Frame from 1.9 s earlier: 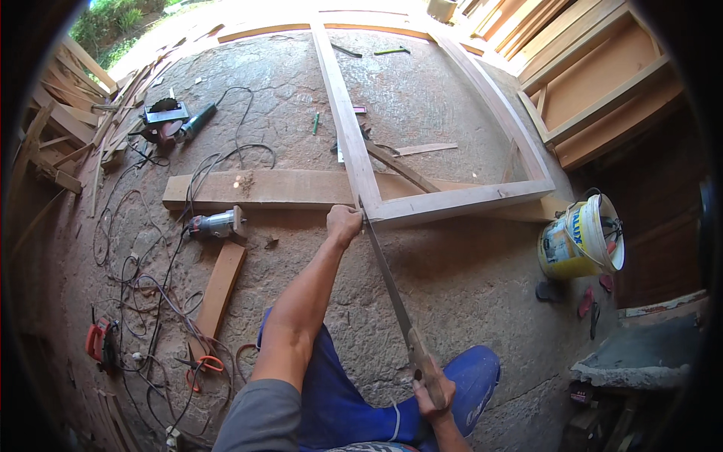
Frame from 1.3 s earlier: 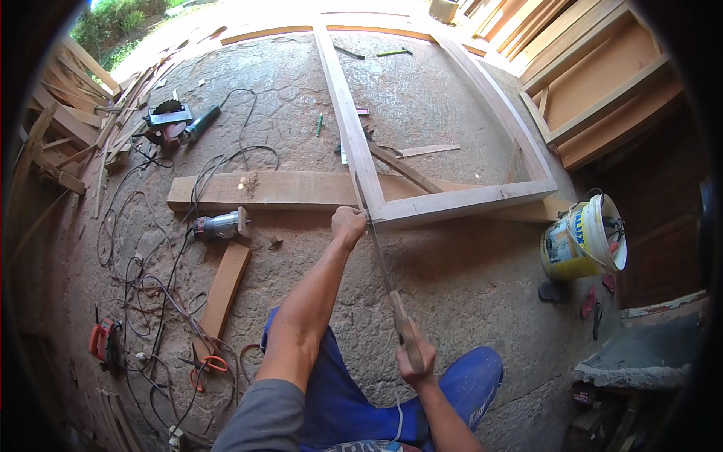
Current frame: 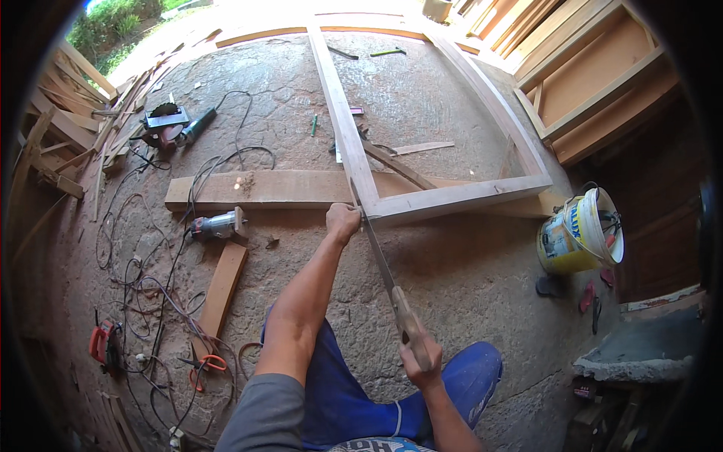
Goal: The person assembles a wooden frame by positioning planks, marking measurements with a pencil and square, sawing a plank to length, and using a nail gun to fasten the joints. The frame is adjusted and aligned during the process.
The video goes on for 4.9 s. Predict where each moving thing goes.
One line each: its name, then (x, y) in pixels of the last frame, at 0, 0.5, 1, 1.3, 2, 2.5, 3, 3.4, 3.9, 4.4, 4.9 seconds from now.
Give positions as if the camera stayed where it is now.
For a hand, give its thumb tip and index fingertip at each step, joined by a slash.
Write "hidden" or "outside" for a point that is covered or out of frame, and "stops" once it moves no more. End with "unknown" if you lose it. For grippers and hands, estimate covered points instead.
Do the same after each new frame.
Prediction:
hand saw with wooden handle: (389, 279) (386, 274) (379, 268) (377, 212) (386, 280) (384, 298) (386, 298) (385, 261) (390, 265) (386, 261) (390, 269)
right hand: (402, 339)/(408, 308) (400, 330)/(405, 301) (394, 324)/(400, 294) (390, 278)/(394, 250) (402, 330)/(409, 298) (403, 345)/(410, 312) (401, 346)/(408, 316) (395, 311)/(401, 283) (396, 313)/(401, 284) (392, 307)/(398, 276) (396, 316)/(402, 285)

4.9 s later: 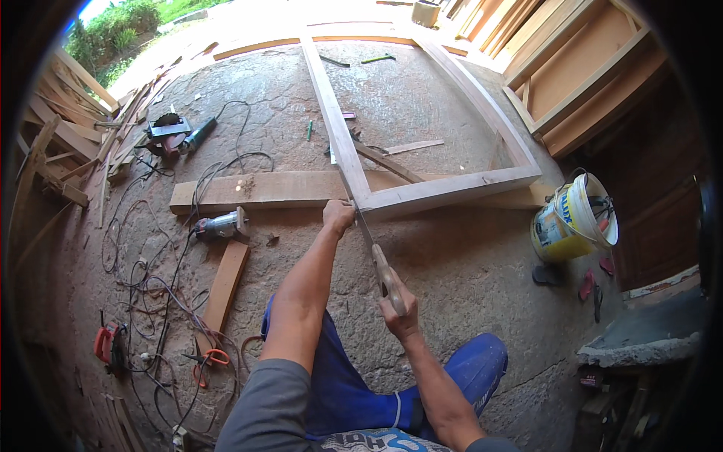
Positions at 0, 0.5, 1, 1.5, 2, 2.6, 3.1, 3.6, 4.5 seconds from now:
hand saw with wooden handle: (371, 243) (373, 248) (388, 270) (510, 372) (497, 349) (500, 331) (489, 360) stops
pale wooden door frame: (451, 190) (451, 190) (451, 190) (467, 185) (470, 193) (418, 215) (404, 213) (421, 220) (429, 231)
small wood offcut: (351, 205) (353, 207) (343, 218) (331, 222) hidden hidden hidden hidden hidden
left hand: (356, 208)/(355, 212) (346, 216)/(354, 210) (334, 199)/(337, 191) (388, 214)/(388, 187) (369, 212)/(368, 196) (298, 240)/(290, 207) (332, 224)/(314, 206) (332, 210)/(322, 226) (465, 145)/(462, 135)
right hand: (388, 302)/(392, 273) (386, 306)/(389, 278) (404, 333)/(410, 308) (500, 383)/(519, 367) (461, 395)/(470, 380) (451, 399)/(460, 386) (490, 293)/(496, 279) (499, 208)/(521, 213) (483, 215)/(506, 220)

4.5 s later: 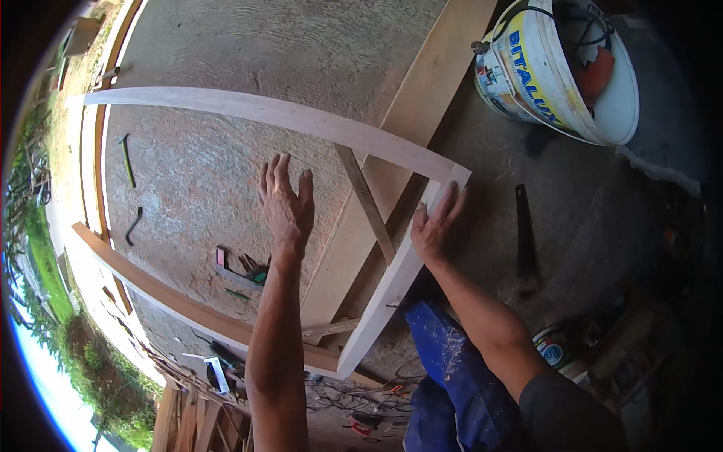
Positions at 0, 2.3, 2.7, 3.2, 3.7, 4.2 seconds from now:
pale wooden door frame: (398, 277) (391, 276) (402, 284) (387, 307) stops
left hand: (311, 181)/(288, 162) (356, 126)/(371, 94) (384, 104)/(411, 80) (389, 113)/(420, 83) (263, 333)/(272, 337) (244, 337)/(248, 333)
right hand: (423, 204)/(453, 184) (260, 245)/(282, 245) (250, 251)/(267, 256) (234, 313)/(240, 330) (236, 329)/(243, 333) (217, 338)/(214, 349)

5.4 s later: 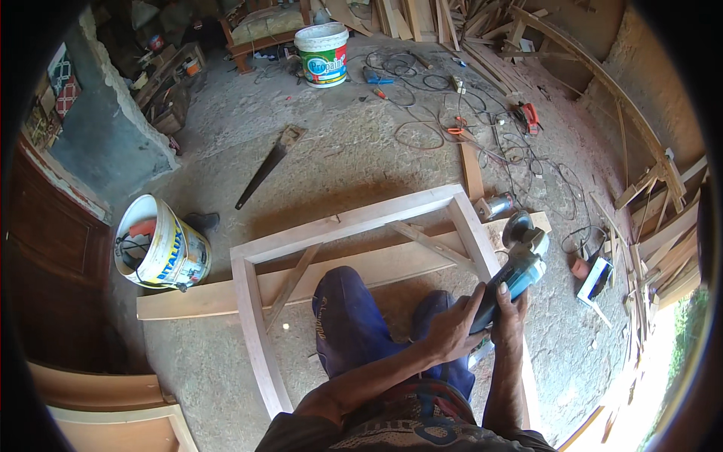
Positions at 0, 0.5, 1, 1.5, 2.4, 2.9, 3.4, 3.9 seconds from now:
pale wooden door frame: (348, 223) (348, 223) (348, 223) (348, 223) (348, 223) (359, 222) (359, 225) (363, 236)
teal angle grinder: (514, 275) (492, 264) (490, 235) (482, 223) (486, 213) (537, 286) (528, 303) (532, 287)
left hand: (485, 334)/(478, 285) (455, 311)/(436, 303) (461, 292)/(451, 299) (452, 282)/(450, 275) (460, 272)/(456, 272) (389, 227)/(383, 213) (426, 203)/(414, 201) (432, 200)/(420, 211)
right hand: (503, 285)/(507, 272) (481, 268)/(486, 261) (472, 246)/(487, 240) (463, 237)/(473, 237) (476, 241)/(465, 223) (523, 309)/(537, 297) (513, 324)/(532, 311) (511, 315)/(512, 320)

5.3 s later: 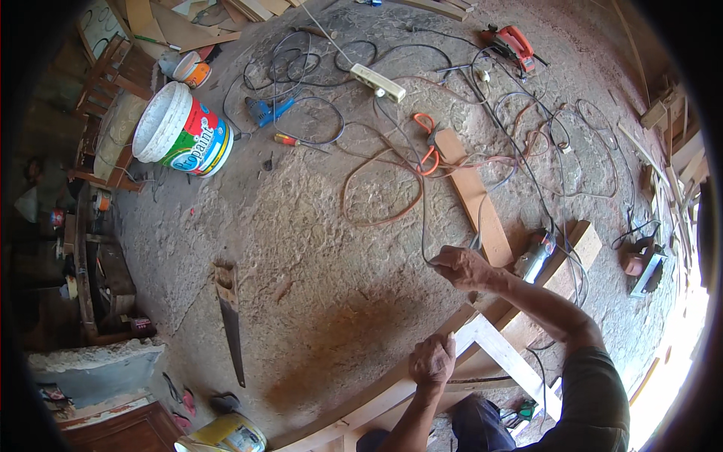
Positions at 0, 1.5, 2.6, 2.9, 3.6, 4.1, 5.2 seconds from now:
pale wooden door frame: (382, 398) (387, 394) (361, 385) (347, 388) (389, 404) (388, 395) (388, 395)
white power strip: (377, 82) (281, 136) stops
black power cord with plug: (574, 271) (574, 271) (574, 271) (569, 296) (614, 348) (621, 313) (579, 318)
gray power cord: (425, 226) (400, 274) (400, 274) (400, 274) (400, 274) (400, 274) (348, 281)
left hand: (450, 335)/(440, 344) (448, 334)/(439, 343) (425, 334)/(416, 338) (418, 335)/(411, 338) (587, 400)/(551, 369) (511, 428)/(504, 402) (359, 250)/(358, 248)
right hand: (436, 268)/(433, 265) (480, 350)/(494, 318) (529, 298)/(531, 286) (578, 276)/(582, 273) (580, 413)/(591, 361) (582, 369)/(586, 348) (507, 382)/(515, 372)

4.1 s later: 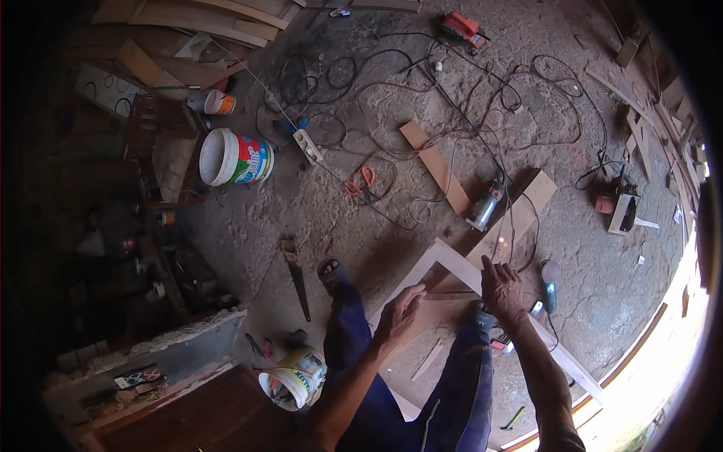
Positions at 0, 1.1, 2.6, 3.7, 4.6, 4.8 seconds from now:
black power cord with plug: (531, 243) (533, 249) (394, 260) (451, 182) (375, 208) (381, 206)
gray power cord: (398, 225) (358, 234) (340, 173) stops
left hand: (421, 297)/(423, 285) (357, 214)/(359, 213) (367, 280)/(388, 292) (301, 326)/(308, 328) (352, 224)/(359, 226) (347, 214)/(354, 216)
right hand: (487, 277)/(487, 263) (470, 293)/(479, 287) (378, 329)/(373, 313) (473, 27)/(478, 40) (314, 142)/(322, 139) (319, 143)/(324, 140)

